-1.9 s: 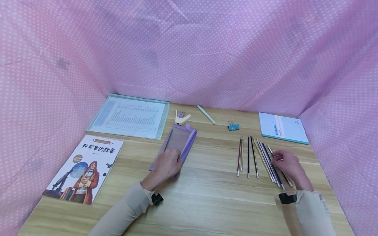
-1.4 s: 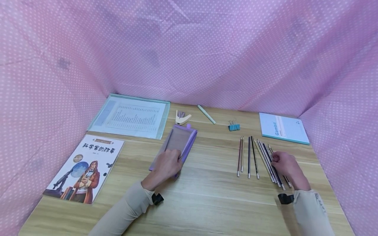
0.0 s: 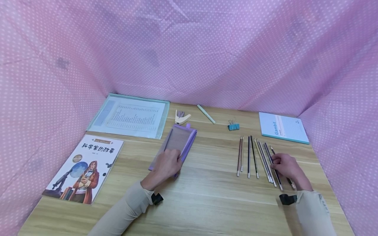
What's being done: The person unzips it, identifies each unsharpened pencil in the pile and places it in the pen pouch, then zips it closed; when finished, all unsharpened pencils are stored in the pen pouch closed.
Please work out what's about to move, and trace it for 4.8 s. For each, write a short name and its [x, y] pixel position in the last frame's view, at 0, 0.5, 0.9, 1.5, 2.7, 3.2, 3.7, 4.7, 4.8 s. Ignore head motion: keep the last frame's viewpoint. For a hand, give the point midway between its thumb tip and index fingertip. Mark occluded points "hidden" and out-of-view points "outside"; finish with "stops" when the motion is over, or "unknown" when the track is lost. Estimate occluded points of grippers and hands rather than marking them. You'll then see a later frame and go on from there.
dark blue unsharpened pencil: [273, 165] [275, 165] [275, 163] [269, 160] [249, 157] [237, 156] [222, 156] [198, 155] [197, 155]
right hand: [273, 165] [275, 163] [275, 161] [270, 158] [250, 155] [236, 154] [221, 153] [197, 152] [196, 152]

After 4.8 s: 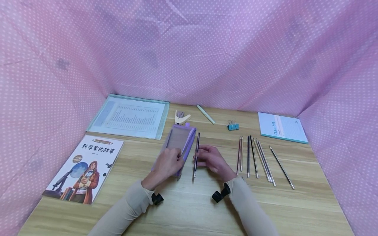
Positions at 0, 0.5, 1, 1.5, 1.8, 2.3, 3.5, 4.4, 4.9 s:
dark blue unsharpened pencil: [197, 155] [191, 153] [187, 153] hidden hidden hidden hidden hidden hidden
right hand: [195, 152] [189, 150] [187, 150] [186, 149] [187, 149] [196, 147] [235, 147] [267, 148] [270, 153]

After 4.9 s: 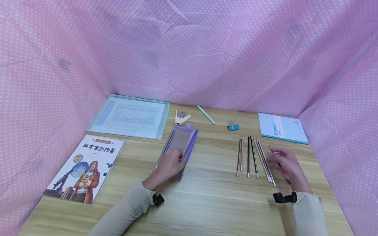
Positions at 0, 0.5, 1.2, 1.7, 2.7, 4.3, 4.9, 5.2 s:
tan unsharpened pencil: [267, 163] [267, 163] [267, 163] [268, 164] [270, 164] [267, 159] [259, 157] [253, 156]
right hand: [270, 153] [271, 157] [269, 160] [269, 162] [270, 161] [269, 156] [260, 155] [254, 154]

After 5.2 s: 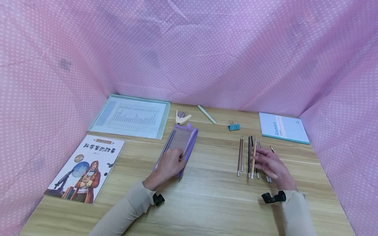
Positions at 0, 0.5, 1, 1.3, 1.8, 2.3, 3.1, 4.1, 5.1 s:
tan unsharpened pencil: [254, 157] [245, 155] [234, 156] [226, 156] [211, 156] [201, 156] [191, 153] hidden hidden
right hand: [254, 154] [244, 152] [233, 151] [226, 152] [211, 154] [200, 153] [188, 150] [186, 148] [212, 145]

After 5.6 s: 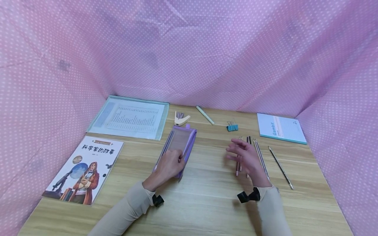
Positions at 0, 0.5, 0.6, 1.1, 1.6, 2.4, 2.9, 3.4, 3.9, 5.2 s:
black unsharpened pencil: [253, 157] [253, 157] [253, 157] [253, 157] [253, 157] [253, 157] [252, 157] [252, 158] [253, 157] [249, 151]
right hand: [231, 144] [248, 145] [250, 146] [256, 149] [256, 153] [253, 162] [252, 163] [254, 161] [254, 159] [249, 153]

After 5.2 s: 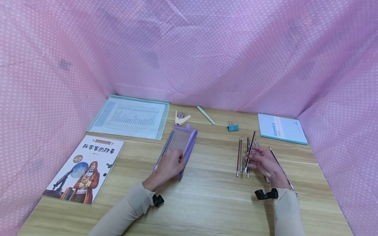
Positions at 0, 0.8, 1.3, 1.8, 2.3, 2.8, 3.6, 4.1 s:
black unsharpened pencil: [250, 151] [239, 153] [227, 155] [217, 156] [208, 155] [199, 154] [190, 154] hidden
right hand: [249, 153] [237, 154] [226, 156] [215, 157] [205, 156] [197, 155] [188, 155] [187, 153]

